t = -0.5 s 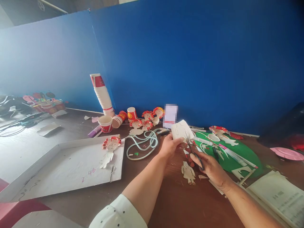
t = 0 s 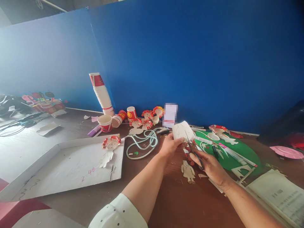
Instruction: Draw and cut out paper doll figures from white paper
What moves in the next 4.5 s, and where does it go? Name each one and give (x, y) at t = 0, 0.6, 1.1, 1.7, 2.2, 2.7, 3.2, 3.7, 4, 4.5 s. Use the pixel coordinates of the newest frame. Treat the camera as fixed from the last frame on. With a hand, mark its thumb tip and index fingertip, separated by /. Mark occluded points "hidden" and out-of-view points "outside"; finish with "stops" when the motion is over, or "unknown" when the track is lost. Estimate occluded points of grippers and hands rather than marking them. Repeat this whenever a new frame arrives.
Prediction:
right hand: (190, 153)/(186, 149) (191, 153)/(190, 160) stops

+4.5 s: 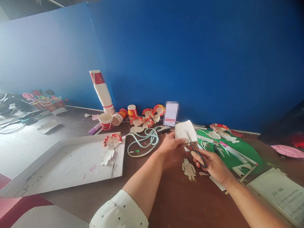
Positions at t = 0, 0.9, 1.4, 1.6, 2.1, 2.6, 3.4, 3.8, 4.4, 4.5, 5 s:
white paper piece with drawn outline: (186, 132) (186, 132) (186, 132) (186, 132) (186, 132) (186, 133) (173, 126) (192, 135) (188, 139) (188, 139) (177, 134)
black-handled scissors: (194, 149) (194, 150) (195, 150) (194, 150) (194, 149) (194, 150) (199, 150) (211, 143) (205, 145) stops
left hand: (188, 139)/(186, 135) (188, 139)/(186, 135) (188, 139)/(186, 136) (188, 140)/(186, 136) (188, 140)/(186, 136) (188, 139)/(186, 136) (178, 130)/(175, 127) (194, 142)/(192, 137) (195, 141)/(192, 138) (195, 140)/(192, 138) (182, 132)/(180, 130)
right hand: (192, 152)/(191, 158) (191, 151)/(192, 160) (191, 152)/(192, 159) (191, 152)/(193, 160) (191, 152)/(193, 160) (191, 151)/(191, 158) (192, 152)/(192, 148) (202, 143)/(204, 142) (196, 149)/(198, 142) stops

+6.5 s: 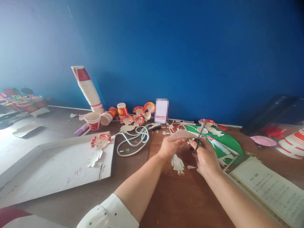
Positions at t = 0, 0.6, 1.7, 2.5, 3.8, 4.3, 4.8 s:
white paper piece with drawn outline: (182, 135) (176, 132) (172, 132) (174, 132) (178, 134) (182, 135) (182, 134)
black-handled scissors: (198, 138) (199, 139) (185, 145) (185, 146) (189, 146) (191, 148) (192, 149)
left hand: (187, 139)/(187, 136) (180, 134)/(179, 133) (175, 132)/(174, 131) (176, 132)/(177, 133) (174, 130)/(173, 131) (179, 133)/(176, 133) (178, 133)/(177, 133)
right hand: (188, 140)/(193, 137) (189, 141)/(194, 137) (178, 146)/(177, 142) (179, 146)/(177, 142) (182, 145)/(182, 148) (183, 146)/(185, 150) (183, 147)/(183, 146)

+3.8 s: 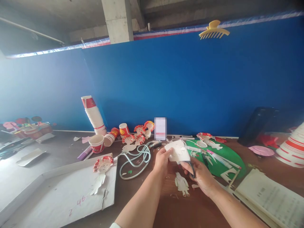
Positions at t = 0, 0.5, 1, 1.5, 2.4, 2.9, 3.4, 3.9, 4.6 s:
white paper piece with drawn outline: (178, 151) (182, 152) (181, 151) (183, 153) (180, 154) (181, 153) (182, 154) (185, 155) (185, 155)
black-handled scissors: (190, 163) (192, 165) (193, 165) (193, 165) (191, 167) (191, 166) (192, 165) (194, 168) (194, 169)
left hand: (173, 147)/(173, 148) (178, 150)/(176, 150) (177, 150)/(177, 150) (180, 154)/(178, 152) (177, 149)/(176, 149) (179, 151)/(176, 152) (181, 151)/(177, 154) (183, 152)/(180, 154) (183, 152)/(180, 155)
right hand: (183, 162)/(183, 165) (184, 163)/(187, 167) (184, 164)/(183, 163) (185, 162)/(186, 167) (181, 166)/(181, 168) (183, 164)/(184, 169) (184, 163)/(186, 168) (185, 165)/(186, 167) (185, 165)/(189, 171)

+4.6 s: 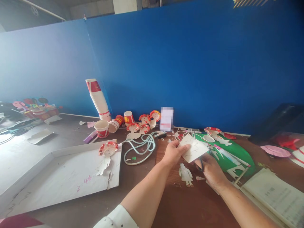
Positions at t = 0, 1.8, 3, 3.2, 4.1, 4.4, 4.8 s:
white paper piece with drawn outline: (193, 148) (198, 149) (198, 148) (198, 148) (195, 148) (185, 143) (184, 143)
black-handled scissors: (201, 162) hidden (203, 164) (203, 165) (203, 161) (202, 150) (198, 155)
left hand: (191, 145)/(187, 147) (195, 149)/(187, 153) (194, 146)/(189, 150) (194, 147)/(189, 150) (191, 146)/(189, 145) (183, 144)/(183, 139) (182, 141)/(182, 139)

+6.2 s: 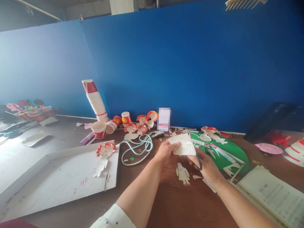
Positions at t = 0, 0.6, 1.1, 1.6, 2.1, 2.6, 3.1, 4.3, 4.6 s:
white paper piece with drawn outline: (183, 144) (182, 144) (182, 144) (180, 144) (179, 144) (178, 143) (178, 143) (177, 141) (177, 140)
left hand: (181, 142)/(181, 142) (181, 142)/(181, 140) (180, 141)/(180, 140) (178, 141)/(179, 139) (177, 140)/(178, 139) (176, 140)/(177, 139) (174, 137)/(175, 138) (179, 142)/(178, 142) (179, 142)/(178, 140)
right hand: (188, 154)/(191, 161) (187, 154)/(191, 161) (188, 153)/(189, 159) (187, 154)/(191, 161) (187, 156)/(186, 155) (186, 155)/(186, 159) (186, 154)/(186, 159) (186, 153)/(188, 159) (186, 153)/(191, 161)

